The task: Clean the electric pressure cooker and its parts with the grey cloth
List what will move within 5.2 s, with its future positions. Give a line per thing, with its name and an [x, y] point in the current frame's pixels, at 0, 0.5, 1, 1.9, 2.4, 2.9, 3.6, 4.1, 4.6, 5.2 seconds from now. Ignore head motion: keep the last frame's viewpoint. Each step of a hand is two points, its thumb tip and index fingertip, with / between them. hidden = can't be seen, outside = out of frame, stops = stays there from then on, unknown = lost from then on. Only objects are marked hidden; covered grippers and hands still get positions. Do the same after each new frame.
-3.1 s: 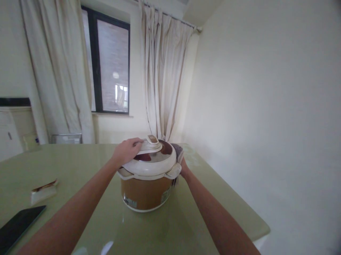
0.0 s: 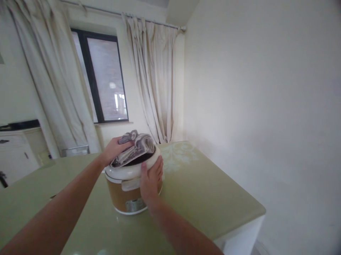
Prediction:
grey patterned cloth: [134, 147] [136, 151] [138, 150] [129, 177] [116, 194] [144, 158] [141, 156] [156, 173] [152, 192] [148, 155]
gold and white pressure cooker body: [134, 191] [133, 191] [135, 192] [142, 178] stops
round white and steel cooker lid: [132, 161] [132, 164] [133, 164] [137, 149] [140, 150] stops
left hand: [135, 141]/[133, 143] [142, 147]/[136, 143] [142, 146]/[140, 141] [130, 181]/[121, 168] [131, 208]/[137, 190] [149, 161]/[145, 149] [142, 159]/[139, 149] [156, 178]/[164, 171] [151, 195]/[161, 192] [151, 159]/[149, 150]
right hand: [146, 163]/[160, 156] [162, 149]/[153, 151] [164, 174]/[162, 167] [131, 136]/[132, 140] [130, 139]/[132, 140] [136, 132]/[135, 139] [139, 129]/[138, 138] [136, 141]/[134, 138] [137, 139]/[137, 135] [141, 133]/[140, 135]

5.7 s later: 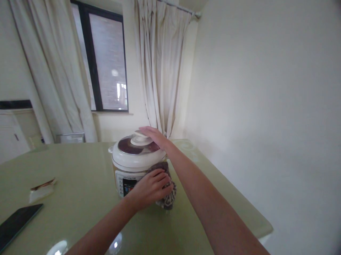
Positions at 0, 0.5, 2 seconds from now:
grey patterned cloth: [164, 186] [135, 143] [101, 185]
left hand: [165, 188]/[172, 187] [134, 138]/[133, 133] [101, 185]/[95, 175]

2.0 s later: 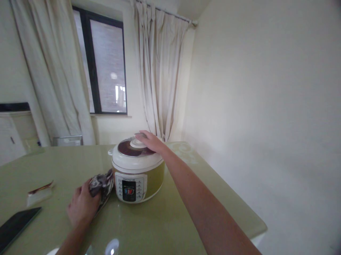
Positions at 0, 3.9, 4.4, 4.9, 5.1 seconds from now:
grey patterned cloth: [100, 187] [78, 202] stops
gold and white pressure cooker body: [139, 183] [135, 188] [142, 166] stops
round white and steel cooker lid: [137, 152] [220, 214] [183, 213] [168, 224] [161, 228]
left hand: [100, 187]/[94, 177] [158, 203]/[167, 189] [132, 177]/[146, 170] [140, 209]/[142, 196] [134, 210]/[134, 201]
right hand: [134, 135]/[137, 132] [216, 181]/[194, 191] [185, 201]/[181, 201] [189, 187]/[181, 188] [195, 195]/[186, 190]

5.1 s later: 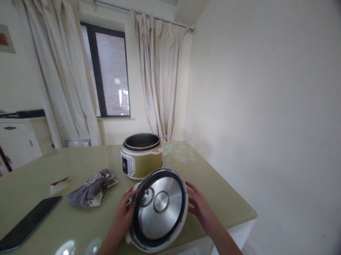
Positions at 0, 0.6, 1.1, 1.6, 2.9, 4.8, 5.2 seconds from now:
grey patterned cloth: [93, 189] [98, 183] [112, 168] [144, 163] [140, 183] [148, 192] [144, 213]
round white and steel cooker lid: [159, 209] [153, 198] [150, 200] [146, 213] [146, 213] [154, 201] [154, 206]
left hand: [137, 197]/[138, 191] [107, 187]/[96, 179] [101, 166]/[105, 169] [132, 161]/[140, 158] [136, 162]/[141, 158] [132, 189]/[131, 185] [131, 190]/[129, 184]
right hand: [189, 184]/[183, 181] [178, 186]/[177, 179] [171, 186]/[176, 173] [155, 160]/[162, 147] [148, 165]/[146, 154] [148, 195]/[147, 180] [151, 228]/[138, 218]

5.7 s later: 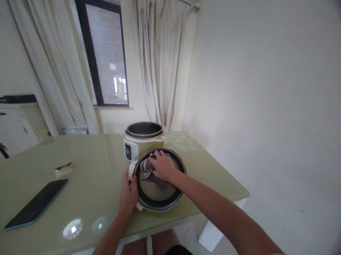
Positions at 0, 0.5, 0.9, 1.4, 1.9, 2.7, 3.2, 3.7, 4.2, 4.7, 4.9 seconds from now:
grey patterned cloth: [153, 170] [160, 177] [150, 180] [148, 158] [169, 169] [151, 195] [155, 153] [164, 158] [146, 193] [165, 175] [159, 159]
right hand: [153, 170]/[150, 159] [156, 181]/[158, 170] [151, 187]/[148, 175] [145, 161]/[146, 150] [167, 168]/[165, 160] [147, 198]/[143, 184] [149, 158]/[148, 152] [163, 159]/[160, 154] [139, 198]/[137, 183] [163, 178]/[159, 176] [155, 164]/[150, 158]

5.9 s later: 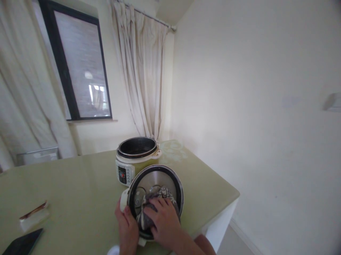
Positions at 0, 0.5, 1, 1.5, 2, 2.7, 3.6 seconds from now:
grey patterned cloth: [153, 208] [152, 181] [149, 207] [157, 183] [158, 198] [162, 189] [152, 181]
right hand: [149, 226]/[144, 209] [147, 190]/[146, 176] [147, 223]/[143, 204] [154, 185]/[152, 172] [156, 203]/[153, 189] [159, 190]/[158, 178] [149, 185]/[148, 173]

